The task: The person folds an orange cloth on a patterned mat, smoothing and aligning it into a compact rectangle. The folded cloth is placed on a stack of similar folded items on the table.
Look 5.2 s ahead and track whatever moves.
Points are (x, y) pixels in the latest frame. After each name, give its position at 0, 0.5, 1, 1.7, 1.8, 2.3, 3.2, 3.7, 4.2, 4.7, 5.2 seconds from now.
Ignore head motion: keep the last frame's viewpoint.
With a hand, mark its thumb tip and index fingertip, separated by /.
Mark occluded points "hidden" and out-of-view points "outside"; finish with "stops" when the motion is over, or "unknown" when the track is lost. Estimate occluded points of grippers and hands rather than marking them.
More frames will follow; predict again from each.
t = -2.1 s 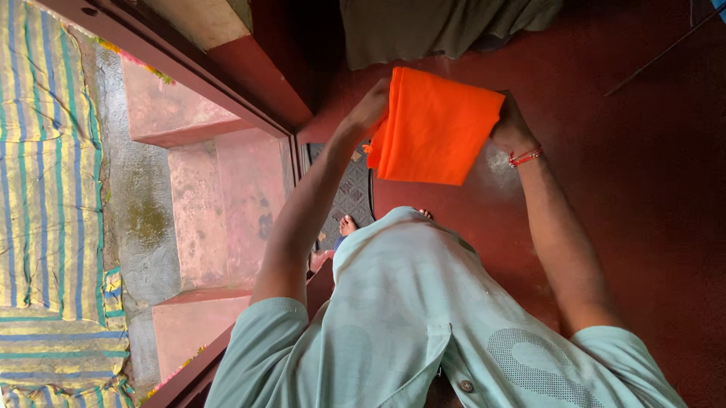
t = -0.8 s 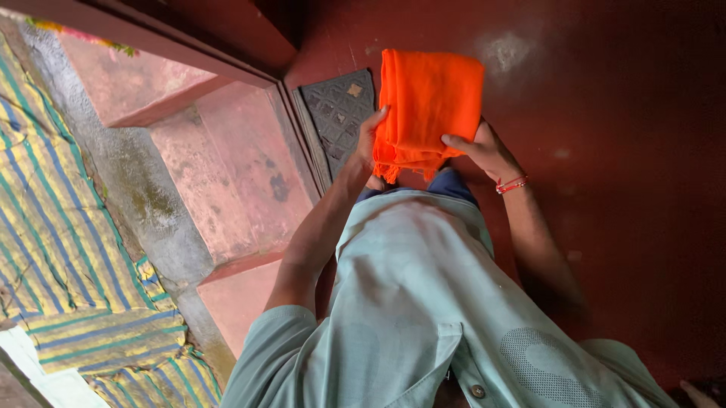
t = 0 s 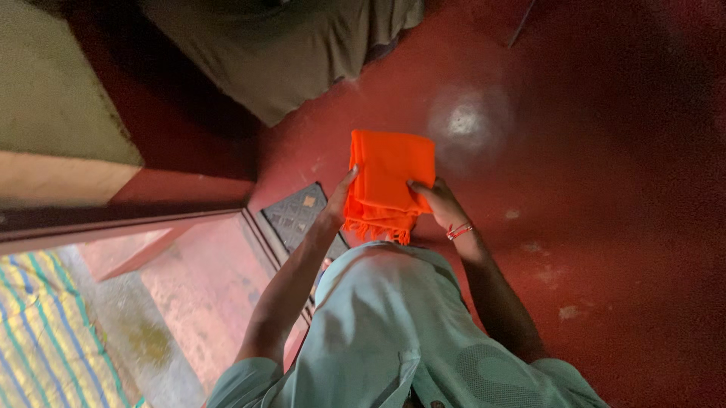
orange fringed cloth: (390, 179) (475, 111) outside outside outside outside outside outside outside outside outside
left hand: (355, 168)/(376, 167) (451, 111)/(450, 93) outside outside outside outside outside outside outside outside outside
right hand: (411, 182)/(404, 180) (500, 116)/(490, 120) outside outside outside outside outside outside outside outside outside

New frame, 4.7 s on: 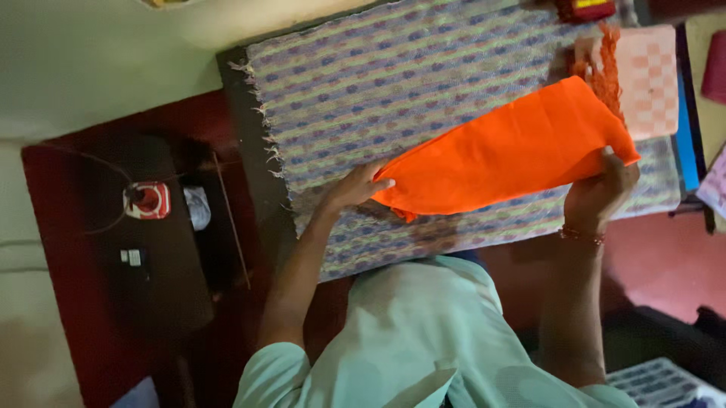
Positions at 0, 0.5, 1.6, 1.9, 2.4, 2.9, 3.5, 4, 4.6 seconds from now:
orange fringed cloth: (505, 152) (465, 158) (441, 146) stops
left hand: (392, 184)/(389, 164) (364, 161)/(363, 144) (400, 199)/(392, 196) (397, 184)/(392, 193) (395, 177)/(395, 186) (394, 178)/(394, 184) (393, 185)/(396, 187) (391, 183)/(393, 185) (361, 173)/(358, 176)
right hand: (606, 154)/(609, 127) (572, 162)/(577, 155) (450, 173)/(452, 172) (458, 155)/(457, 169) (461, 154)/(457, 166) (465, 154)/(461, 165) (435, 192)/(450, 178) (426, 202)/(441, 183) (504, 153)/(515, 144)

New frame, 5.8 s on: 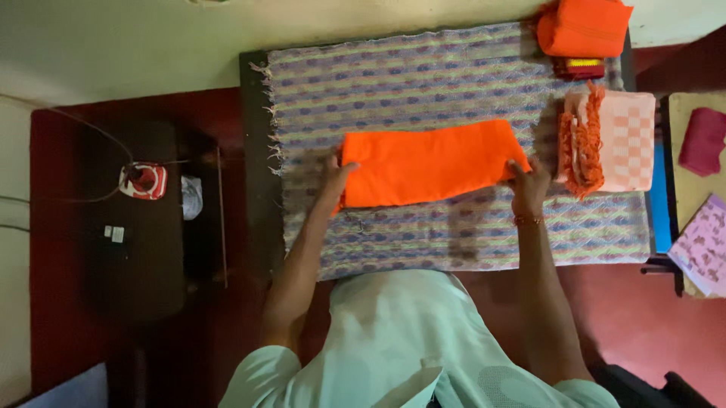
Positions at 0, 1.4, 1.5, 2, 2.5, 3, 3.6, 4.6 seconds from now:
orange fringed cloth: (429, 164) (396, 148) (396, 148) (392, 148) (396, 152) (391, 151) (392, 161) (405, 166)
left hand: (357, 162)/(350, 150) (375, 156)/(360, 130) (376, 155)/(360, 129) (365, 157)/(346, 124) (345, 169)/(348, 148) (332, 185)/(331, 177) (331, 195)/(319, 191) (329, 190)/(330, 192)
right hand: (511, 160)/(512, 159) (466, 137)/(482, 125) (464, 133)/(481, 120) (469, 126)/(474, 119) (496, 183)/(495, 176) (503, 195)/(507, 187) (495, 215)/(494, 206) (479, 219)/(493, 225)

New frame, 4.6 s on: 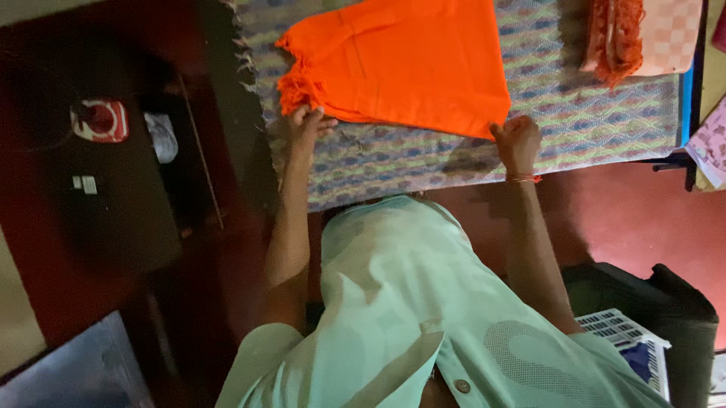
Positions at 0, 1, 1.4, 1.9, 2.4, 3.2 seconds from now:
orange fringed cloth: (406, 66) (404, 85) (404, 88) stops
left hand: (319, 105)/(319, 107) (331, 165)/(319, 165) (353, 115)/(362, 91) (343, 169)/(347, 152) (366, 125)/(359, 103) (347, 49)/(320, 20)
right hand: (492, 123)/(507, 129) (522, 130)/(513, 132) (515, 132)/(510, 134) (516, 133)/(512, 133) (503, 130)/(512, 132) (511, 131)/(518, 137)

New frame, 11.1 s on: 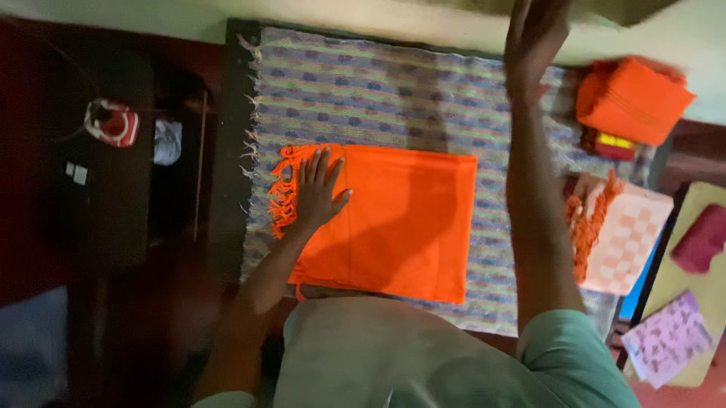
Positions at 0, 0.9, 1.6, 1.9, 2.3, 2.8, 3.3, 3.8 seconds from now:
orange fringed cloth: (380, 220) (384, 215) (382, 216) (379, 228) (382, 224) (380, 217) (375, 201) (383, 196)
left hand: (350, 189)/(339, 157) (352, 221)/(345, 194) (352, 281)/(358, 264) (395, 307)/(393, 281) (349, 272)/(342, 254) (309, 259)/(316, 247) (303, 175)/(299, 158) (350, 214)/(346, 191)
right hand: outside (450, 297)/(470, 295) (470, 297)/(467, 302) (460, 304)/(454, 302) (491, 299)/(479, 298) (482, 286)/(470, 279) (453, 225)/(444, 226) (404, 261)/(396, 267)

